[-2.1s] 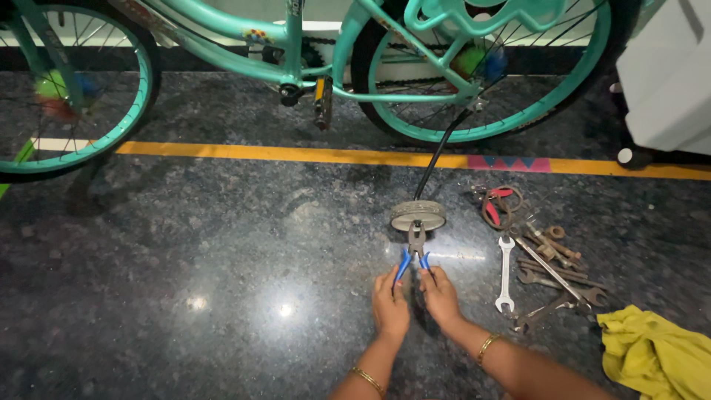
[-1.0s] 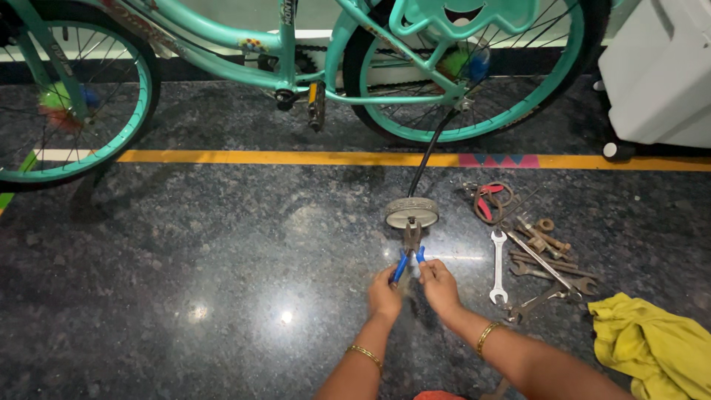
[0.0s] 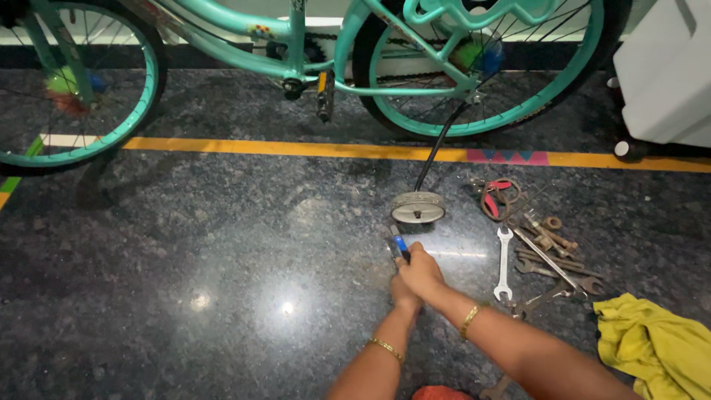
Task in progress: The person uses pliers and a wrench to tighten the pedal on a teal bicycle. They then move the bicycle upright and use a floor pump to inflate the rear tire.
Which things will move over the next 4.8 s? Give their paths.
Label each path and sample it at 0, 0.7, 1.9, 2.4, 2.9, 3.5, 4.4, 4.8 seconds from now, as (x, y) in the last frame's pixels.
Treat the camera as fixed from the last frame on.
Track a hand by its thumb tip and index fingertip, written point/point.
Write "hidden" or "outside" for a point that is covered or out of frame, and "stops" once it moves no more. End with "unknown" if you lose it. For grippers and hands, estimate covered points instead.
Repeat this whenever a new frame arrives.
blue-handled pliers: (401, 244) (422, 241) (419, 242) (419, 243) (416, 245) (418, 244) (441, 251) (501, 240)
left hand: (418, 269)/(413, 264) (414, 283)/(410, 252) (398, 258)/(395, 255) (401, 282)/(397, 273) (403, 293)/(400, 281) (428, 280)/(423, 269) (463, 262)/(453, 264) (475, 278)/(470, 256)
right hand: (403, 256)/(413, 251) (436, 264)/(431, 267) (433, 261)/(429, 264) (432, 260)/(431, 260) (426, 261)/(429, 258) (423, 258)/(420, 258) (464, 297)/(472, 280) (487, 281)/(497, 274)

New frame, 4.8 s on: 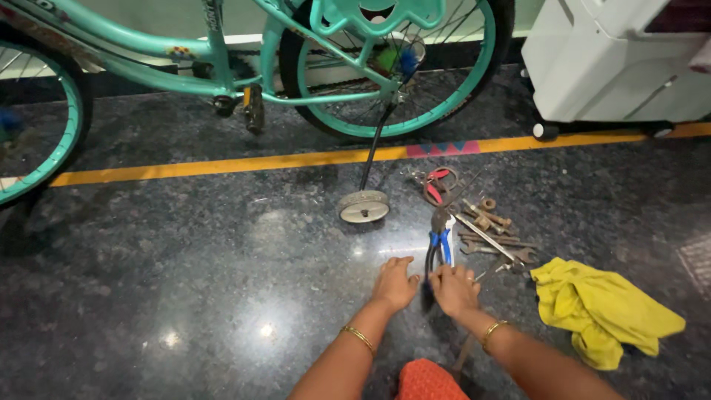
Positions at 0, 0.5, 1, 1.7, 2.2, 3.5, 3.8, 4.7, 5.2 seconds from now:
long silver socket wrench: (487, 238) (487, 238) (479, 229) (401, 221) (386, 207) (387, 200) (375, 229) (457, 217) (451, 218)
short dark rusty spanner: (488, 272) (492, 274) (437, 260) stops
left hand: (417, 278)/(411, 257) (428, 273)/(421, 250) (411, 275)/(405, 252) (390, 248)/(381, 234) (367, 237)/(357, 227) (375, 230)/(374, 224) (368, 230)/(372, 227) (434, 242)/(433, 213) (423, 272)/(428, 258)
right hand: (432, 279)/(442, 271) (494, 257)/(522, 261) (493, 248)/(500, 241) (427, 228)/(429, 221) (417, 210)/(420, 203) (391, 200)/(393, 195) (382, 233)/(381, 227) (458, 244)/(466, 239) (451, 246)/(461, 235)

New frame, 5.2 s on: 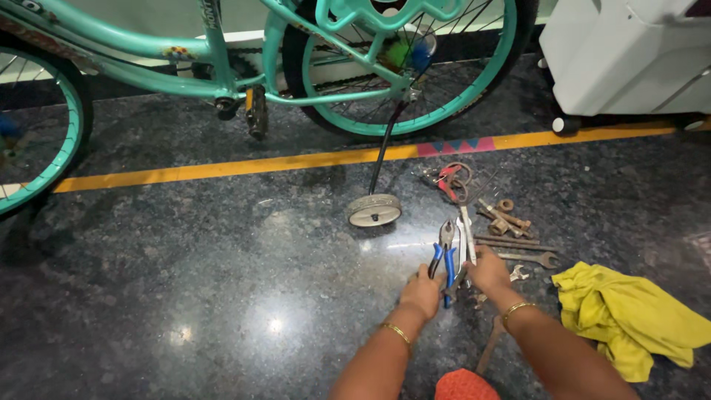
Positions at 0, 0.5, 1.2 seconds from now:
blue-handled pliers: (444, 253) (434, 278) hidden
left hand: (436, 294)/(441, 278) (385, 248)/(392, 212) (234, 176)/(219, 120)
right hand: (466, 264)/(476, 252) (436, 234)/(453, 195) (239, 132)/(240, 101)

